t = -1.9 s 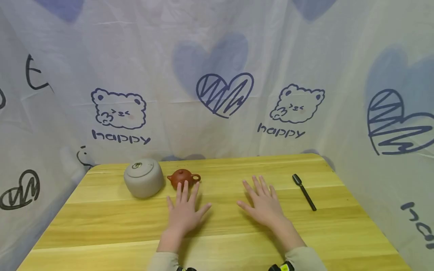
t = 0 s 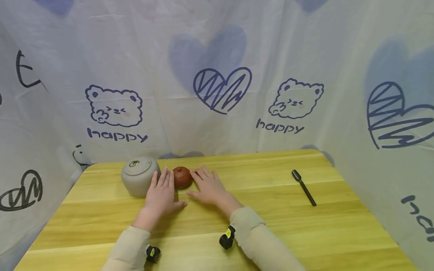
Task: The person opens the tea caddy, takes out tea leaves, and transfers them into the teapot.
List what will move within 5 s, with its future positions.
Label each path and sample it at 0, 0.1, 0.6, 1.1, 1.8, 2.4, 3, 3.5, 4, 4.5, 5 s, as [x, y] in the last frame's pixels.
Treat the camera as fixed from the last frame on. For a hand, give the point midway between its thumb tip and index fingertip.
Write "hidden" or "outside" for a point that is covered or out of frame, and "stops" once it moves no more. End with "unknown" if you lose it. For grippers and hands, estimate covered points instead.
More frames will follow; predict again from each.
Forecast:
red clay teapot: [181, 178] [182, 178] [191, 180] [202, 181] [221, 182] [232, 184] stops
small red teapot lid: [180, 172] [181, 171] [191, 173] [202, 173] [221, 175] [232, 176] stops
left hand: [180, 185] [181, 185] [189, 187] [198, 185] [215, 187] unknown

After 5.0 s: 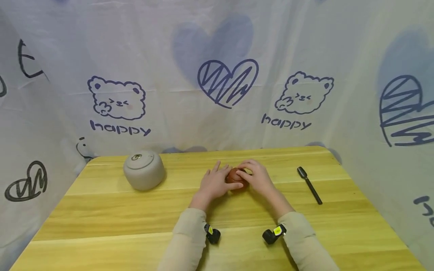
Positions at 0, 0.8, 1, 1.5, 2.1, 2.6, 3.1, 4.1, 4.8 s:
small red teapot lid: [237, 172] [246, 167] [252, 166] [265, 168] [268, 174] stops
right hand: [234, 168] [242, 163] [248, 162] [260, 163] [262, 169] [265, 170] [266, 172] [277, 157] [263, 154]

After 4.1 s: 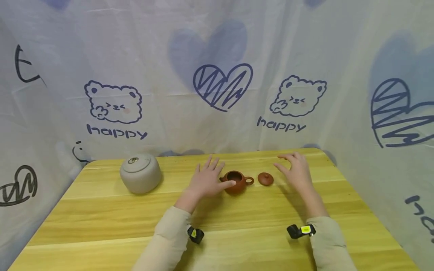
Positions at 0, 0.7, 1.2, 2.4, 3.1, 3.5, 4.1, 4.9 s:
left hand: [228, 170] [190, 164] [160, 158] [130, 163] [135, 161] [138, 161] stops
right hand: [272, 159] [258, 156] [230, 165] [185, 171] [168, 168] [158, 165] [149, 164] [149, 164]

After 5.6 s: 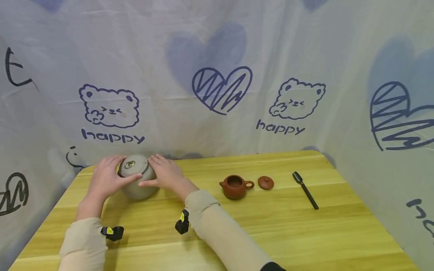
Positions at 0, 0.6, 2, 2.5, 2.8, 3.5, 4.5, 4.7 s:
gray tea caddy lid with ring pull: [134, 166] [128, 167] [101, 205] [109, 220] [114, 224] stops
left hand: [136, 164] [130, 165] [106, 204] [115, 216] [120, 219] [120, 219] [123, 200] [122, 192]

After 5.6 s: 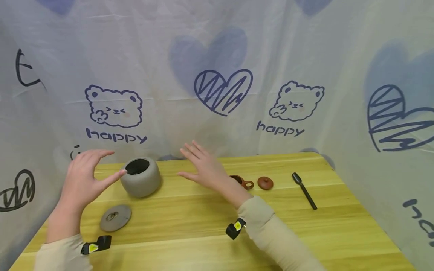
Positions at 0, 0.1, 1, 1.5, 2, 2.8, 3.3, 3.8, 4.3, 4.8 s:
left hand: [124, 161] [124, 158] [128, 152] [133, 160] [138, 165] [140, 167] [141, 168] unknown
right hand: [181, 160] [190, 158] [260, 157] [289, 165] [304, 175] [302, 188] [303, 196] [307, 199] [311, 194] [315, 185]

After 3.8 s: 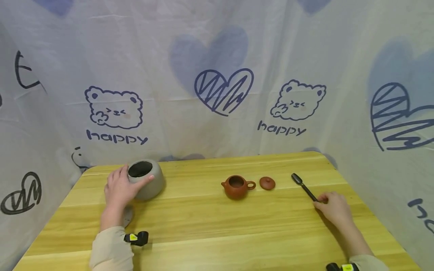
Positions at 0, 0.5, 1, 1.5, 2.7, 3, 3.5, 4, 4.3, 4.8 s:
black tea scoop: [307, 190] [307, 189] [308, 184] [303, 179] [248, 165] [230, 161] [205, 161] [182, 161] [166, 159] [156, 162]
right hand: [310, 199] [313, 194] [318, 184] [317, 176] [262, 160] [244, 159] [220, 159] [196, 158] [179, 154] [167, 157]

